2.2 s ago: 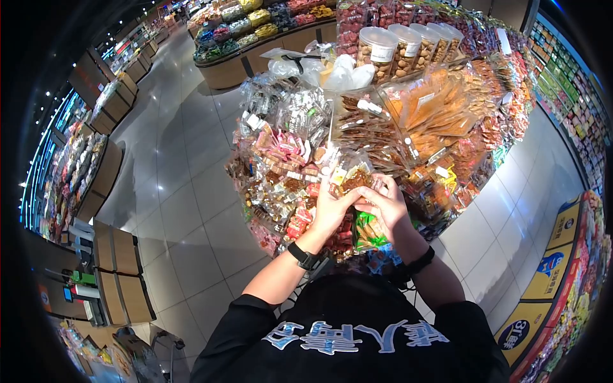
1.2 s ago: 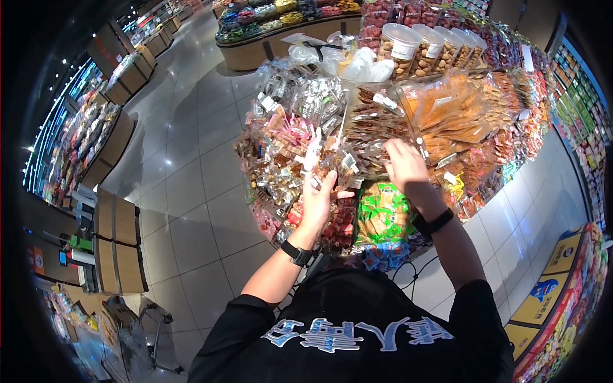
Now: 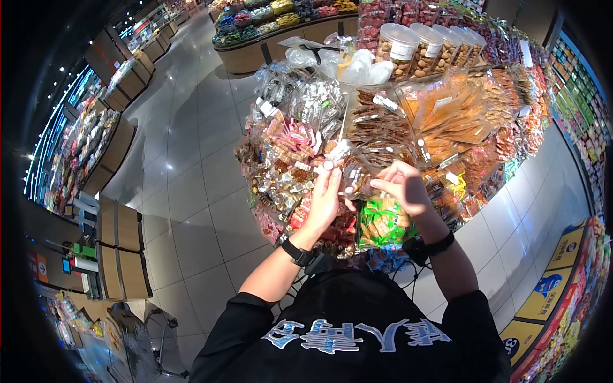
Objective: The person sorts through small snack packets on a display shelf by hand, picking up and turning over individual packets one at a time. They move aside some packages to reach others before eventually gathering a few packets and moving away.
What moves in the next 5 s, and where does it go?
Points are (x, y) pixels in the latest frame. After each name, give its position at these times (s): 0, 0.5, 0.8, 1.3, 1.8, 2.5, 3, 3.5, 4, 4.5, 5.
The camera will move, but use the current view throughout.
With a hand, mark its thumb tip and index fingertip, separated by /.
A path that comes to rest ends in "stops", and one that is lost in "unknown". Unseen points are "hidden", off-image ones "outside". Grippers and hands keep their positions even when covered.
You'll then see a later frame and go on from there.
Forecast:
clear packets of brown snacks: (352, 175) (385, 149) (380, 157) (381, 162) (369, 166) (369, 166) (369, 166) (369, 166) hidden hidden hidden
left hand: (336, 171)/(340, 158) (348, 150)/(350, 143) (350, 161)/(350, 156) (354, 167)/(357, 161) (349, 156)/(349, 152) (371, 152)/(362, 125) (306, 196)/(309, 183) (284, 257)/(288, 255) (256, 245)/(261, 243) (248, 243)/(253, 241) (303, 235)/(307, 227)
right hand: (373, 184)/(386, 179) (415, 157)/(418, 149) (407, 159)/(412, 162) (402, 171)/(404, 162) (400, 158)/(400, 152) (378, 148)/(387, 124) (394, 187)/(394, 176) (327, 227)/(317, 202) (326, 230)/(316, 199) (326, 224)/(314, 200) (328, 221)/(317, 205)

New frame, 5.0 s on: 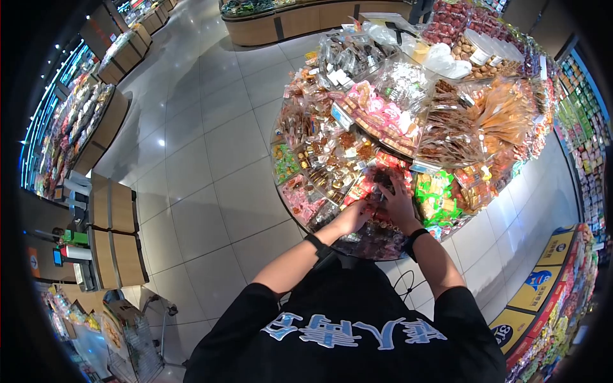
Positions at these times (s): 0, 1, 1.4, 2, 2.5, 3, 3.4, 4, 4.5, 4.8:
bunch of clear brown snack packets: (377, 199) (397, 192) (409, 197) (399, 204) (404, 211) (397, 199) (393, 187) (428, 161) (424, 172) (419, 173)
clear brown snack packet: hidden hidden hidden (424, 189) (478, 149) (462, 83) (439, 93) hidden hidden hidden
clear brown snack packet: hidden hidden hidden hidden hidden hidden hidden hidden (466, 134) (458, 90)
left hand: (369, 215)/(370, 206) (384, 185)/(392, 194) (399, 186)/(405, 186) (401, 202)/(400, 193) (398, 212)/(394, 199) (387, 198)/(386, 185) (385, 184)/(383, 172) (418, 154)/(418, 140) (424, 157)/(427, 152) (420, 161)/(421, 155)
right hand: (388, 201)/(380, 185) (409, 192)/(408, 187) (419, 200)/(418, 195) (434, 203)/(434, 194) (484, 162)/(483, 151) (473, 94)/(470, 88) (443, 99)/(439, 98) (455, 112)/(453, 99) (476, 144)/(470, 129) (466, 93)/(462, 86)

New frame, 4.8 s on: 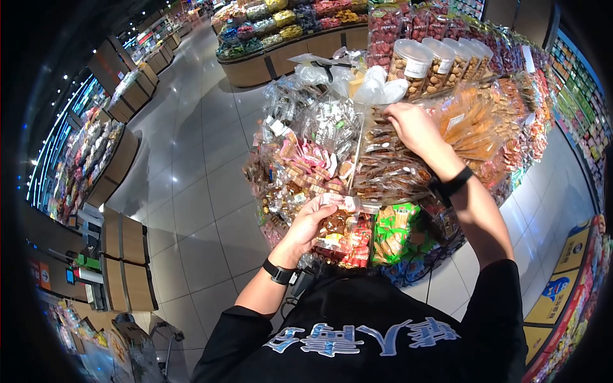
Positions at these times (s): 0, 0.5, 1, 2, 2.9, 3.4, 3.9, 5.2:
handful of clear brown snack packets: hidden hidden hidden hidden (297, 193) (291, 195) (279, 217) (342, 239)
left hand: (335, 207)/(341, 199) (325, 202)/(330, 186) (330, 202)/(325, 175) (267, 211)/(267, 204) (299, 190)/(292, 195) (292, 185)/(292, 189) (271, 209)/(271, 207) (331, 240)/(328, 226)
right hand: (392, 118)/(388, 112) (381, 117)/(377, 103) (414, 136)/(412, 124) (407, 137)/(409, 125) (316, 215)/(315, 194) (324, 208)/(321, 194) (329, 211)/(330, 199) (444, 174)/(444, 168)

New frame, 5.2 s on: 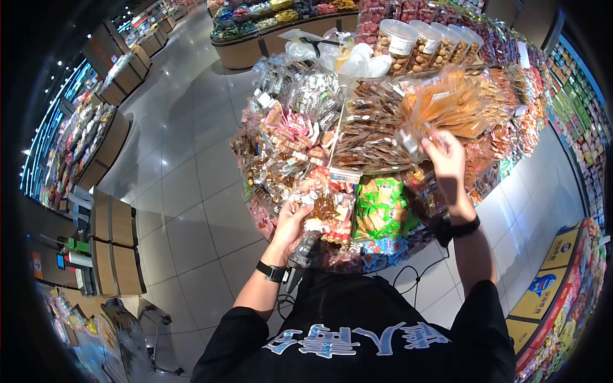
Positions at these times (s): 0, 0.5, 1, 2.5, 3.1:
handful of clear brown snack packets: (322, 206) (316, 213) (321, 196) (324, 181) (354, 175)
clear brown snack packet: (413, 137) (390, 101) (394, 110) hidden hidden
left hand: (311, 206)/(309, 192) (305, 212)/(300, 196) (314, 195)/(310, 178) (319, 171)/(318, 157) (349, 161)/(351, 157)
right hand: (424, 143)/(424, 137) (403, 111)/(400, 102) (399, 118)/(397, 110) (404, 122)/(401, 119) (359, 186)/(368, 150)

